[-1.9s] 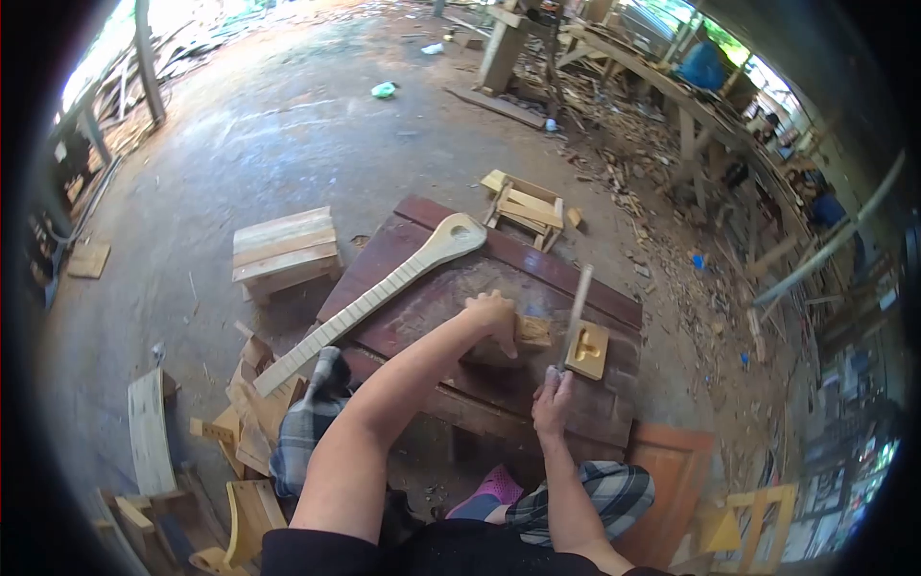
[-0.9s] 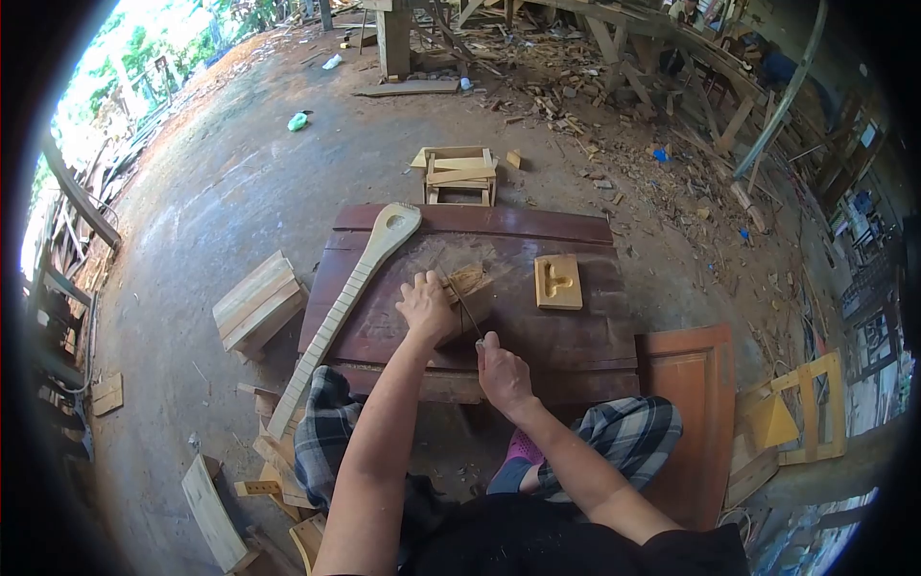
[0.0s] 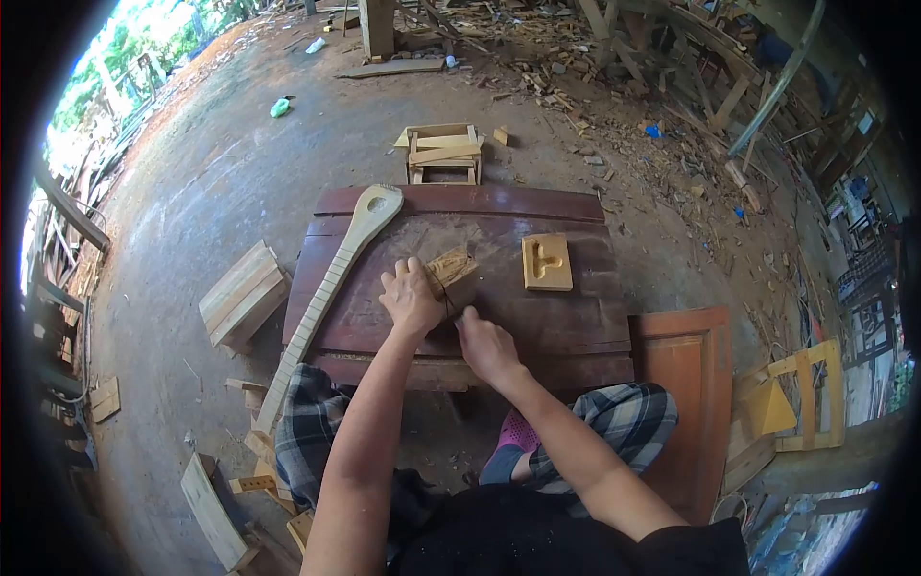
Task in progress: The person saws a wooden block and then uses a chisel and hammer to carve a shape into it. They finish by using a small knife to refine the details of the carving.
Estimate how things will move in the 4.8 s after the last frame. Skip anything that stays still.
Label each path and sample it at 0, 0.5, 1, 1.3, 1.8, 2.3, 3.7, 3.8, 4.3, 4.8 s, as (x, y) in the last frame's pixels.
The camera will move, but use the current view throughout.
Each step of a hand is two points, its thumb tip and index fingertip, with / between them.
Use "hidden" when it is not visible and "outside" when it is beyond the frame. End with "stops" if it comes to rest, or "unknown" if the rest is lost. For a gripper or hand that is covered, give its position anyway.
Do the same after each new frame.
rough brown wooden block: (446, 279) (447, 277) (447, 280) (446, 275) (451, 288) (450, 284) hidden hidden hidden (455, 296)
right hand: (459, 323)/(472, 323) (451, 321)/(462, 321) (460, 336)/(470, 335) (454, 321)/(463, 320) (468, 341)/(471, 329) (457, 329)/(457, 327) unknown

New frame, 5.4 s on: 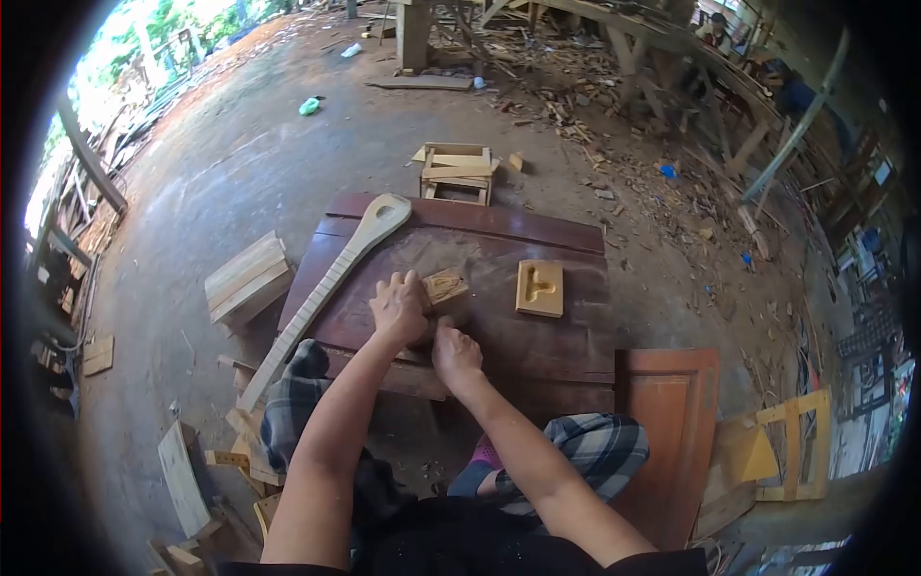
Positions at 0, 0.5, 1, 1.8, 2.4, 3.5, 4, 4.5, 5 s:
thin metal saw blade: (432, 305) (434, 314) (440, 321) (435, 313) (429, 300) (436, 306) (428, 286) (430, 292) (440, 313)
right hand: (439, 337)/(448, 336) (447, 349)/(454, 346) (452, 362)/(458, 360) (450, 350)/(455, 346) (443, 330)/(448, 327) (445, 337)/(455, 336) (438, 323)/(449, 320) (442, 333)/(452, 329) (445, 343)/(456, 341)

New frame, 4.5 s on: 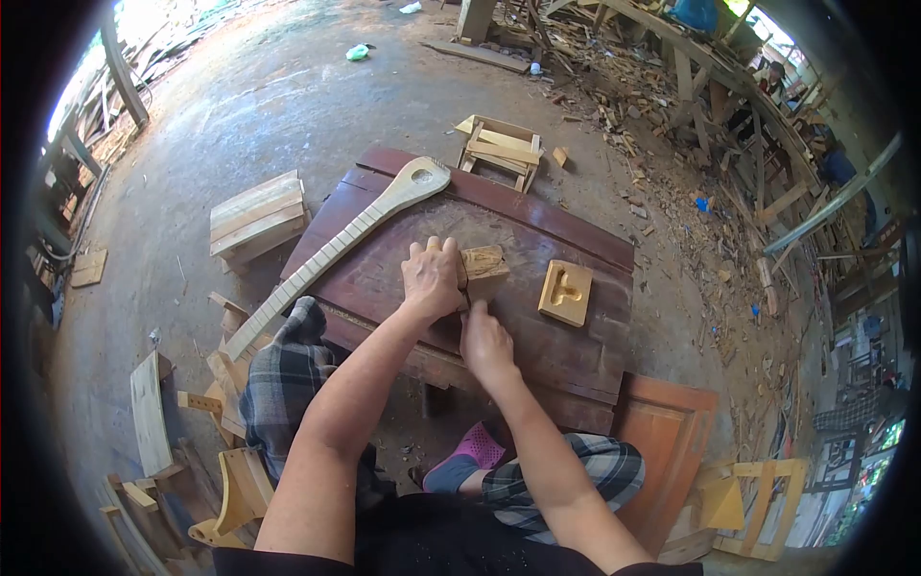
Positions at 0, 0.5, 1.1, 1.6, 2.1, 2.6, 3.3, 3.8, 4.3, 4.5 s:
thin metal saw blade: (463, 274) (468, 299) (462, 272) (465, 281) (469, 295) (465, 279) (468, 292) (468, 290) (465, 272) (465, 277)

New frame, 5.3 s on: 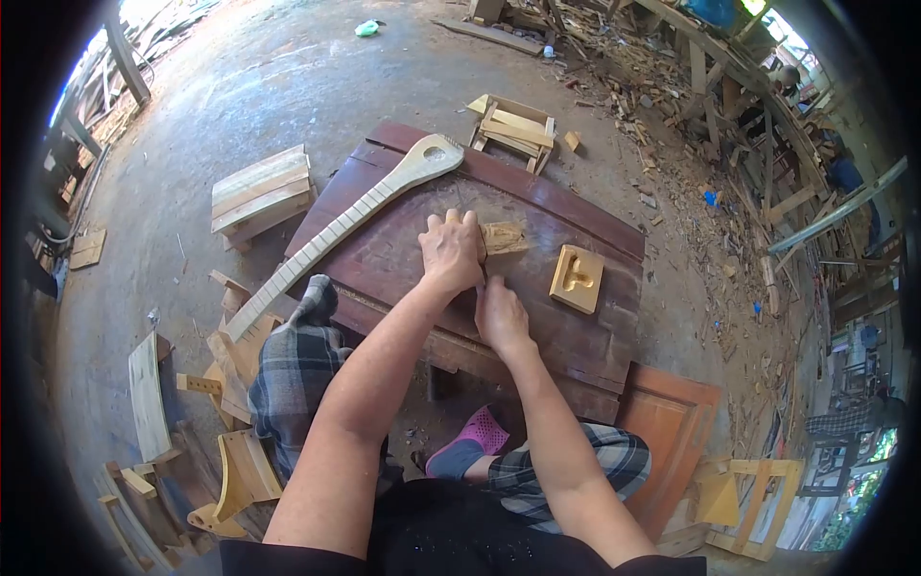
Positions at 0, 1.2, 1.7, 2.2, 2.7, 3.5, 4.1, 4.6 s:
thin metal saw blade: (481, 251) (475, 230) (482, 249) (466, 250) (473, 258) (479, 274) (470, 237) (462, 256)
rough brown wooden block: (495, 243) (495, 240) (498, 246) (486, 248) (487, 250) (489, 246) (489, 244) (481, 256)
left hand: (470, 259)/(469, 228) (472, 260)/(471, 226) (473, 255)/(470, 226) (458, 269)/(457, 234) (458, 264)/(458, 233) (463, 262)/(461, 230) (461, 261)/(460, 227) (454, 277)/(449, 243)
right hand: (482, 290)/(493, 293) (482, 277)/(493, 279) (483, 290)/(495, 294) (475, 293)/(486, 295) (480, 298)/(490, 305) (489, 310)/(496, 317) (480, 286)/(488, 288) (475, 305)/(484, 302)

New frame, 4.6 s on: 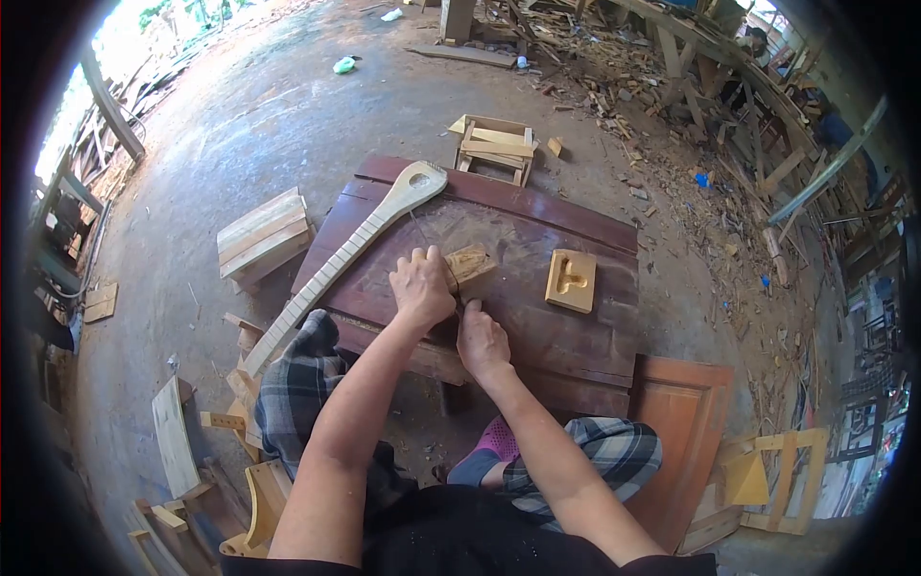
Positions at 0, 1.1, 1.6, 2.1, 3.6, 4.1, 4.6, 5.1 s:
thin metal saw blade: (449, 274) (460, 292) (457, 284) (452, 270) (447, 279) (453, 286) (454, 291) (451, 281)
right hand: (467, 318)/(475, 313) (482, 340)/(484, 335) (473, 324)/(479, 321) (466, 309)/(474, 310) (464, 324)/(470, 322) (470, 334)/(474, 331) (471, 336)/(475, 334) (465, 321)/(470, 318)

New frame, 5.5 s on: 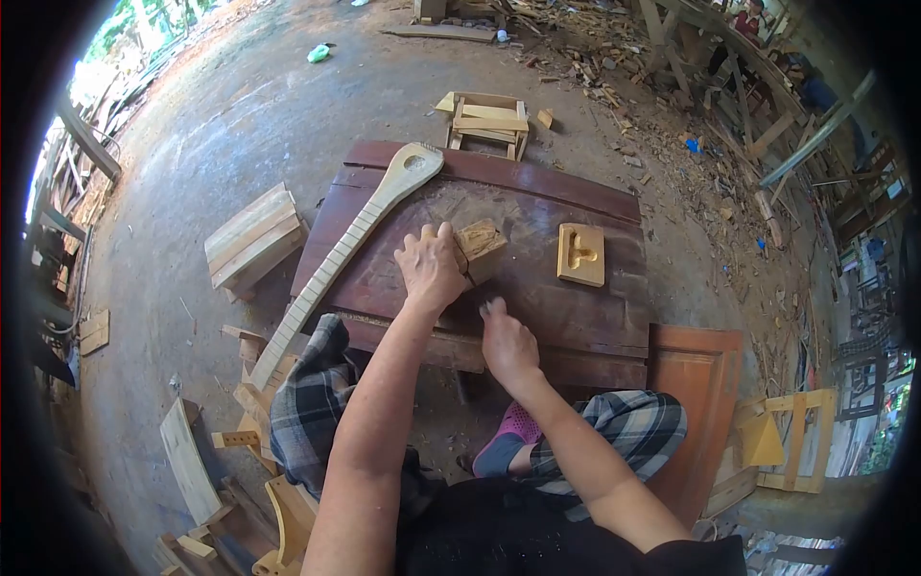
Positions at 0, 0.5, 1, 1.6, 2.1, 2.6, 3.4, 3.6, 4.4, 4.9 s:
thin metal saw blade: (469, 269) (452, 242) (450, 237) (466, 271) (471, 274) (459, 250) (464, 264) (456, 244) (449, 234) (457, 248)
right hand: (485, 313)/(494, 311) (474, 292)/(483, 294) (473, 287)/(481, 285) (488, 315)/(493, 312) (493, 315)/(496, 312) (477, 296)/(486, 297) (479, 302)/(489, 303) (473, 289)/(482, 290) (468, 280)/(480, 279) (474, 290)/(484, 292)

